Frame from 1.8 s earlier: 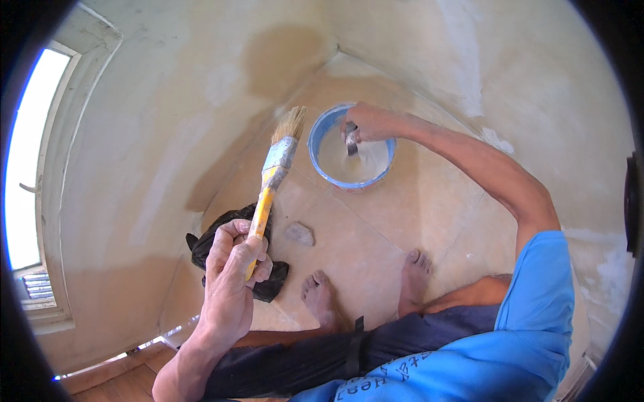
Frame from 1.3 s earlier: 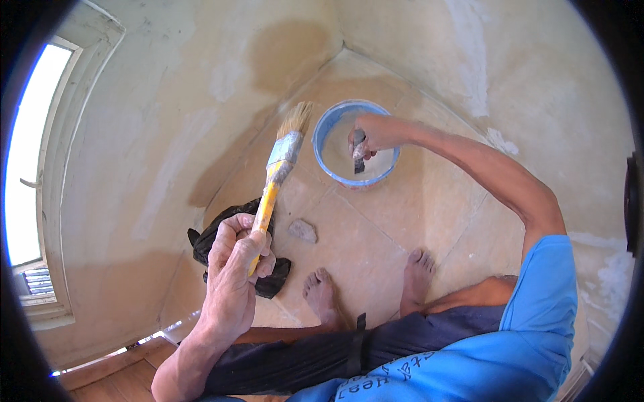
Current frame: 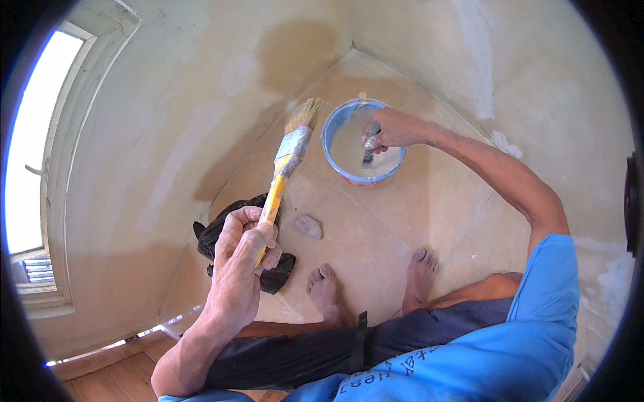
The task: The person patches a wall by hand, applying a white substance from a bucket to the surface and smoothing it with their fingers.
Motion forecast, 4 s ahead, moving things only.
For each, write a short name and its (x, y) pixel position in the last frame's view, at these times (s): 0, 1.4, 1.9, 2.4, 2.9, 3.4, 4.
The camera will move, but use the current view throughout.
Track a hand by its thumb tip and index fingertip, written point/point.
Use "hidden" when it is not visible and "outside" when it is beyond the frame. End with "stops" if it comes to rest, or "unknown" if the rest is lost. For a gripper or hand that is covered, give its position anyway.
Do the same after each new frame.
yellow-handled paintbrush: (281, 178) (248, 136) (271, 135) (270, 143) (263, 168) (264, 169) (260, 165)
flat dark stirring stick: (369, 149) (362, 157) (355, 161) (341, 160) stops
left hand: (265, 222)/(264, 214) (240, 178)/(244, 175) (255, 174)/(256, 170) (257, 177)/(257, 176) (253, 199)/(248, 196) stops
right hand: (376, 143)/(365, 141) (385, 155)/(377, 150) (383, 176)/(367, 170) (406, 128)/(386, 97) (380, 126)/(371, 101) (378, 126)/(369, 103) (377, 129)/(369, 113)

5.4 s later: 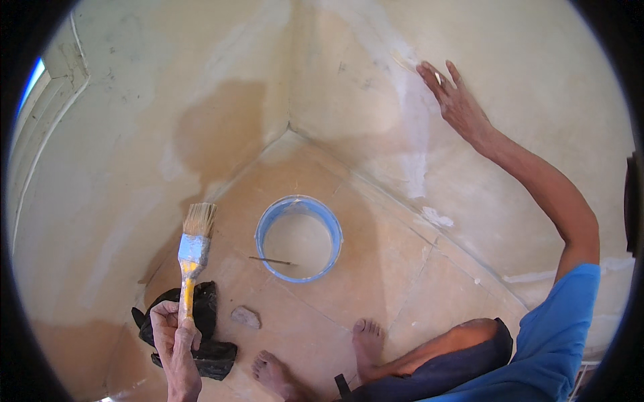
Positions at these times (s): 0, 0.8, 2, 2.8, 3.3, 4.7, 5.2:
yellow-handled paintbrush: (190, 273) (184, 270) (192, 262) (202, 245) (283, 233) (300, 223) (300, 223)
left hand: (186, 318)/(180, 308) (182, 312)/(179, 307) (189, 306)/(184, 301) (201, 298)/(191, 277) (287, 267)/(273, 259) (382, 233)/(367, 193) (393, 194)/(371, 157)
right hand: (452, 101)/(428, 81) (426, 153)/(410, 122) (414, 97)/(398, 62) (405, 167)/(389, 131) (379, 231)/(365, 200) (363, 243)/(364, 234) (395, 226)/(386, 213)

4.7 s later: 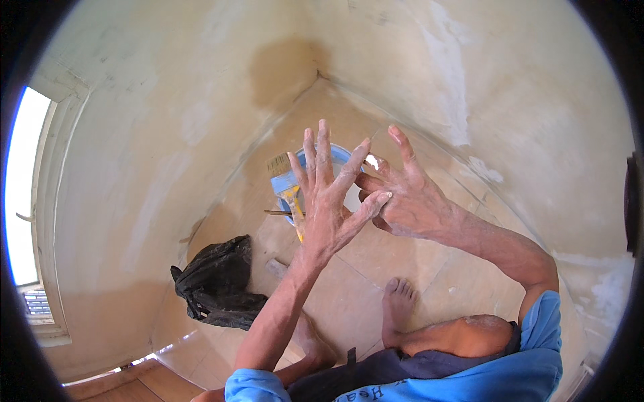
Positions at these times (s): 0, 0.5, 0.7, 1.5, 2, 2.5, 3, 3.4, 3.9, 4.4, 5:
yellow-handled paintbrush: (291, 196) (291, 196) (291, 196) (291, 196) (291, 196) (291, 196) (302, 178) (299, 190) (170, 172) (165, 157) (189, 183)
flat dark stirring stick: (281, 213) (281, 213) (281, 213) (281, 213) (281, 213) (281, 213) (281, 213) (281, 213) (281, 192) (323, 186) (336, 182)
left hand: (388, 194)/(368, 147) (403, 148)/(373, 105) (402, 44)/(369, 2) (367, 19)/outside (388, 44)/(395, 7) (345, 95)/(328, 87) (315, 214)/(309, 218) (305, 242)/(305, 233) (198, 237)/(207, 200) (183, 217)/(194, 203) (192, 220)/(193, 224)
right hand: (374, 206)/(375, 195) (419, 187)/(408, 172) (451, 189)/(434, 161) (447, 191)/(433, 154) (441, 199)/(425, 163) (453, 175)/(433, 146) (360, 159)/(331, 151) (362, 163)/(334, 151) (286, 197)/(280, 183) (332, 179)/(327, 176) (347, 170)/(340, 167)

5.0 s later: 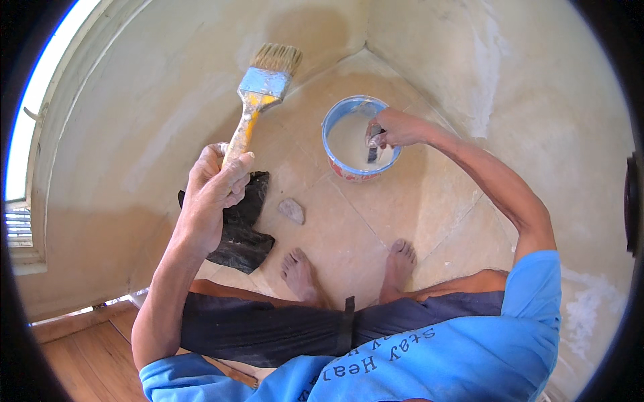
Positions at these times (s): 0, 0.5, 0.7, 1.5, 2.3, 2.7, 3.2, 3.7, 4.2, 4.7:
yellow-handled paintbrush: (253, 111) (265, 101) (273, 97) stops
flat dark stirring stick: (373, 149) (377, 136) (364, 139) (357, 115) (378, 130) (368, 107) (372, 128) (369, 114) (368, 111) (355, 125)
left hand: (246, 150)/(240, 156) (251, 148)/(249, 151) (256, 144)/(254, 147) (256, 146)/(253, 147) (254, 148)/(251, 152) stops
right hand: (380, 141)/(373, 137) (384, 136)/(374, 132) (373, 133)/(364, 131) (355, 117)/(354, 114) (377, 130)/(373, 126) (368, 109)/(360, 103) (373, 124)/(372, 125) (374, 102)/(371, 106) (372, 113)/(361, 102) (358, 121)/(352, 118)

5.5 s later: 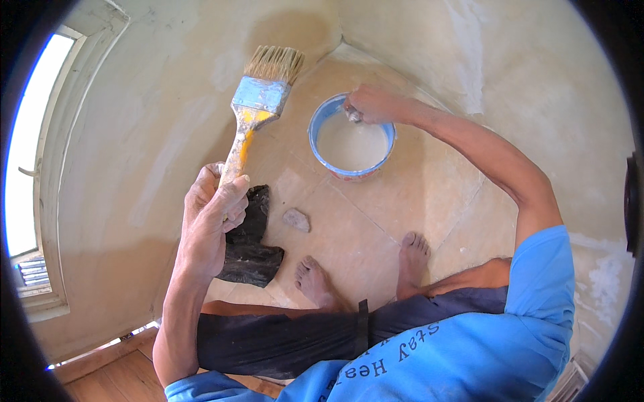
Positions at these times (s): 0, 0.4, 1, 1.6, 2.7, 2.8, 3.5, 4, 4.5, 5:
flat dark stirring stick: (352, 114) (350, 111) (350, 107) (349, 114) (350, 128) (351, 115) (354, 134) (362, 134) (367, 122) (345, 130)
right hand: (356, 113)/(353, 109) (354, 104)/(355, 106) (352, 102)/(349, 100) (348, 111)/(347, 108) (351, 119)/(353, 121) (355, 112)/(357, 115) (353, 120)/(353, 124) (359, 122)/(361, 126) (365, 124)/(369, 129) (350, 127)/(349, 130)

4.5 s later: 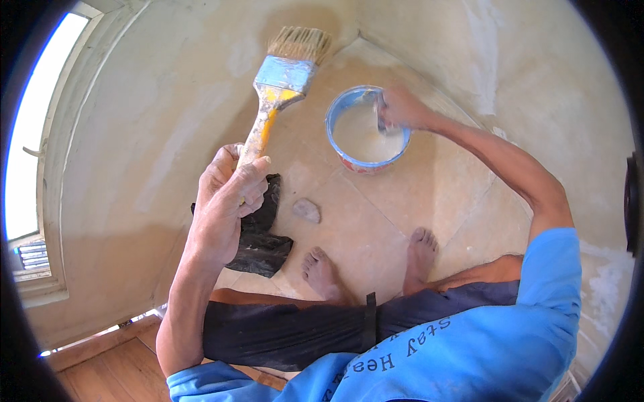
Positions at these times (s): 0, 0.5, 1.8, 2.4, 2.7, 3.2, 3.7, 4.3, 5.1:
flat dark stirring stick: (381, 116) (359, 122) (378, 134) (366, 128) (366, 108) (371, 125) (381, 138) (385, 122) (374, 137)
right hand: (380, 117)/(384, 122) (365, 119)/(364, 122) (377, 130)/(381, 133) (369, 125)/(370, 127) (370, 105)/(367, 103) (375, 123)/(372, 121) (381, 132)/(381, 133) (387, 119)/(385, 119) (372, 127)/(373, 127)

